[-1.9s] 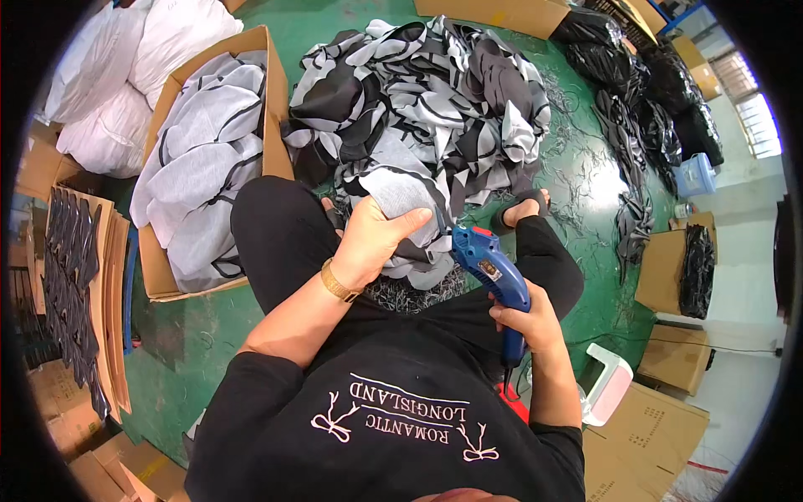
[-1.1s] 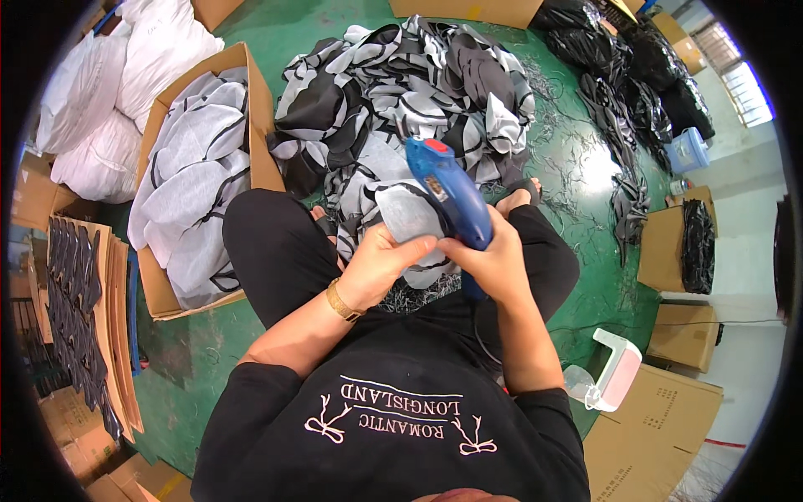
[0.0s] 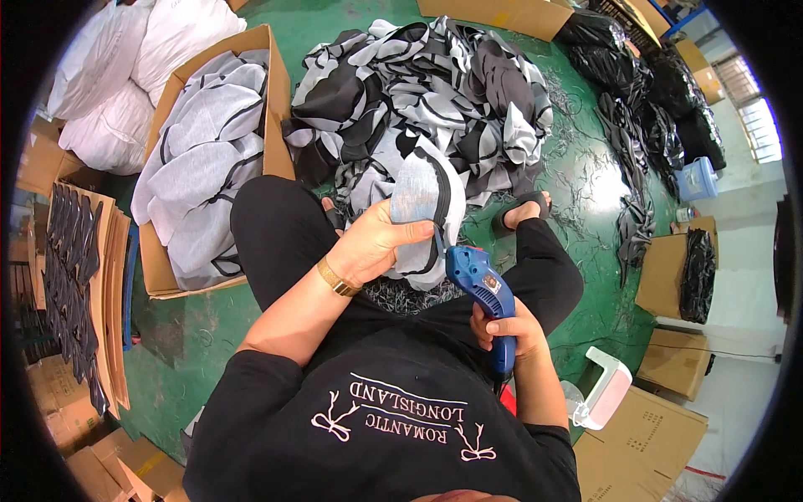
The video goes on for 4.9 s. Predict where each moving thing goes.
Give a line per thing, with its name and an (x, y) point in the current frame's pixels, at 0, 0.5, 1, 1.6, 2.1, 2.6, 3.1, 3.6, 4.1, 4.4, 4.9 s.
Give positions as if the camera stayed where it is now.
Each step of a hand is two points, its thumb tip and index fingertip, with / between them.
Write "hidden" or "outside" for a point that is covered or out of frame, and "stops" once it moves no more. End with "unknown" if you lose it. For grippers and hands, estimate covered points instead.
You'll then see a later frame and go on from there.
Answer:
blue electric scissors: (491, 292) (489, 280) (509, 225) (503, 237) (483, 278) (487, 276) (491, 280) (489, 276) (486, 282) (486, 283) (496, 252)
gray fabric piece with black trim: (424, 205) (432, 205) (440, 221) (425, 237) (403, 228) (409, 233) (400, 247) (399, 260) (395, 254) (392, 258) (398, 249)
left hand: (431, 227)/(439, 205) (436, 240)/(444, 217) (448, 258)/(458, 233) (419, 219)/(427, 211) (415, 213)/(420, 204) (423, 232)/(428, 214) (406, 250)/(423, 230) (398, 258)/(417, 252) (411, 220)/(421, 220) (414, 225)/(423, 223) (408, 223)/(413, 223)
right hand: (494, 330)/(479, 317) (491, 322)/(477, 309) (501, 261)/(496, 247) (494, 276)/(495, 257) (478, 316)/(478, 296) (482, 311)/(479, 292) (490, 318)/(481, 302) (489, 316)/(477, 301) (484, 319)/(478, 297) (483, 320)/(478, 302) (489, 292)/(482, 276)

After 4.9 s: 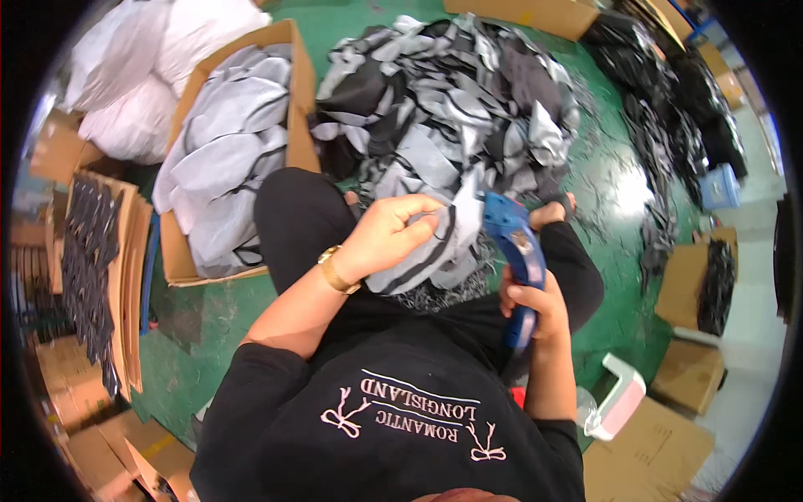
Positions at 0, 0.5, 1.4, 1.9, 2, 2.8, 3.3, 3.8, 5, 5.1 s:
blue electric scissors: (522, 255) (550, 243) (584, 225) (592, 220) (593, 222) (562, 217) (556, 229) (504, 224) (491, 220) (487, 217)
gray fabric piece with black trim: (424, 247) (254, 85) (253, 92) stops
gray fabric piece with black trim: hidden hidden hidden hidden hidden (408, 203) (441, 211) (452, 264) (462, 276) (463, 280)
left hand: (436, 221)/(441, 221) (234, 120)/(228, 109) (598, 449)/(589, 461) (556, 285)/(550, 303) (473, 230)/(469, 239) (409, 185)/(400, 185) (442, 178)/(428, 182) (487, 238)/(483, 251) (480, 262)/(488, 269) (476, 263)/(479, 276)
right hand: (513, 295)/(506, 278) (543, 275)/(535, 259) (574, 261)/(565, 239) (585, 250)/(573, 233) (588, 251)/(575, 234) (554, 244)/(546, 233) (545, 260)/(539, 241) (490, 262)/(495, 237) (483, 271)/(480, 217) (476, 264)/(480, 219)

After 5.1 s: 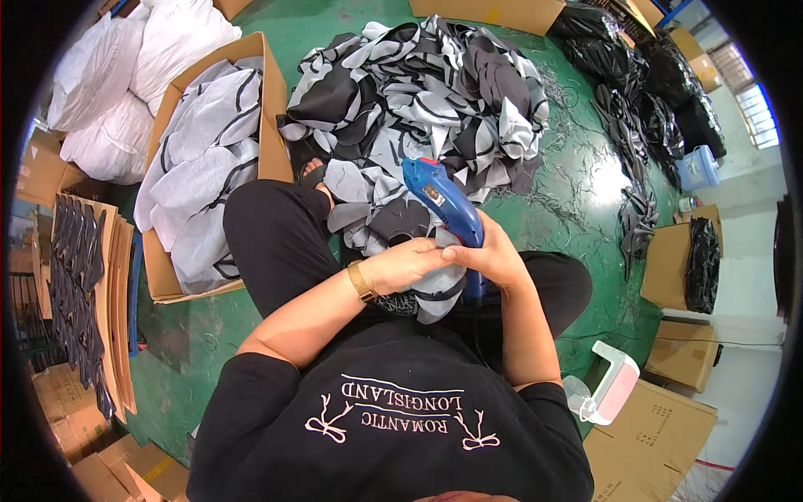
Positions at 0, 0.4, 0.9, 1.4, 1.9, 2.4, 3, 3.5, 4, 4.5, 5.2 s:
blue electric scissors: (454, 210) (496, 202) (464, 222) (456, 218) (484, 212) (477, 265) (482, 261) (486, 202) (486, 235) (479, 265) (482, 258)
gray fabric piece with black trim: (435, 274) (451, 261) (410, 236) (411, 226) (403, 215) (380, 190) (382, 187) (411, 211) (399, 210) (386, 193) (399, 198)
left hand: (448, 257)/(453, 269) (418, 320)/(415, 311) (394, 210)/(414, 207) (429, 242)/(436, 226) (411, 213)/(412, 200) (398, 194)/(401, 194) (407, 199)/(404, 184) (426, 228)/(429, 209) (404, 205)/(404, 189) (402, 197)/(401, 186) (415, 220)/(417, 199)
right hand: (447, 256)/(447, 212) (480, 210)/(484, 205) (450, 256)/(456, 233) (438, 261)/(450, 227) (471, 247)/(475, 231) (473, 306)/(475, 279) (478, 301)/(477, 273) (465, 242)/(478, 219) (480, 275)/(479, 257) (476, 306)/(474, 285) (480, 299)/(477, 279)

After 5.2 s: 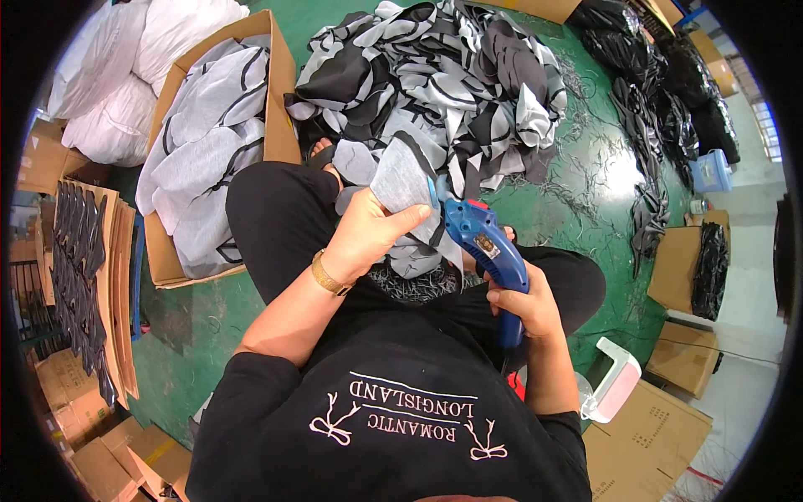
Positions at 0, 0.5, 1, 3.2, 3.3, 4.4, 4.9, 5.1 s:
blue electric scissors: (494, 254) (490, 184) (503, 208) (508, 227) (511, 225) (502, 262) (505, 220) (486, 203)
gray fabric piece with black trim: (409, 188) (455, 217) (393, 201) (422, 213) (422, 212) (406, 204) (404, 233) (421, 238)
left hand: (425, 212)/(428, 189) (474, 256)/(478, 227) (403, 168)/(410, 151) (431, 195)/(442, 181) (426, 188)/(438, 181) (415, 226)/(395, 220) (423, 251)/(428, 241) (439, 252)/(448, 240)
right hand: (492, 297)/(488, 275) (478, 229)/(490, 209) (501, 252)/(491, 236) (504, 271)/(490, 254) (507, 270)/(495, 250) (507, 304)/(498, 280) (492, 267)/(491, 244) (468, 249)/(477, 224)

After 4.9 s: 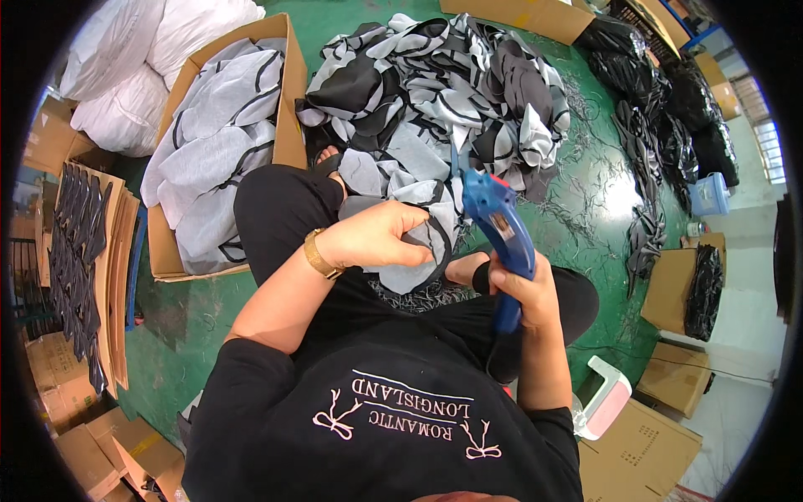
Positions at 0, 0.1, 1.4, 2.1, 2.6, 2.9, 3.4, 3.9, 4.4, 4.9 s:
blue electric scissors: (507, 235) (489, 218) (485, 277) (503, 225) (496, 267) (494, 264) (502, 266) (509, 236) (491, 205) (498, 199)
gray fabric piece with black trim: (409, 242) (425, 248) (416, 203) (402, 194) (403, 190) (405, 193) (401, 204) (425, 224) (428, 223) (425, 212)
left hand: (427, 260)/(432, 252) (442, 263)/(450, 252) (418, 182)/(431, 195) (416, 187)/(415, 190) (425, 194)/(425, 178) (429, 199)/(429, 181) (431, 212)/(433, 193) (438, 224)/(444, 206) (444, 231)/(447, 210) (452, 233)/(455, 221)
right hand: (492, 279)/(492, 258) (470, 261)/(480, 238) (514, 308)/(513, 277) (500, 271)/(501, 253) (490, 306)/(491, 287) (486, 307)/(487, 288) (496, 307)/(496, 287) (496, 280)/(494, 260) (474, 246)/(486, 224) (473, 242)/(491, 221)

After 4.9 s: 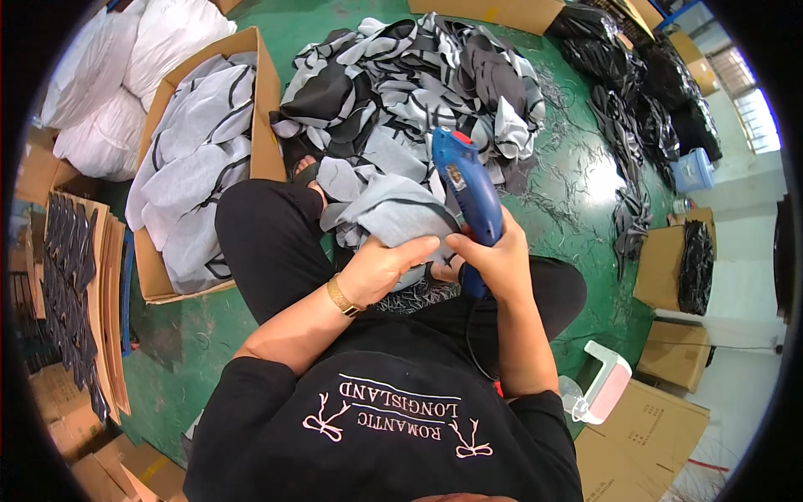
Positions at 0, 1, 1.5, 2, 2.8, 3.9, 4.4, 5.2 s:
blue electric scissors: (473, 195) (477, 218) (482, 278) (484, 279) (486, 250) (465, 230) (475, 230) hidden
gray fabric piece with black trim: (401, 213) (408, 202) (399, 185) (403, 195) (418, 206) (407, 219) (406, 216) (401, 221)
left hand: (430, 232)/(432, 219) (417, 220)/(424, 211) (410, 210)/(417, 195) (411, 214)/(420, 198) (428, 229)/(442, 216) (407, 219)/(416, 208) (403, 207)/(410, 201) (401, 212)/(404, 198)
right hand: (451, 239)/(468, 217) (469, 259)/(466, 244) (489, 318)/(475, 304) (488, 318)/(476, 305) (492, 286)/(477, 273) (458, 268)/(463, 248) (467, 270)/(469, 253) unknown

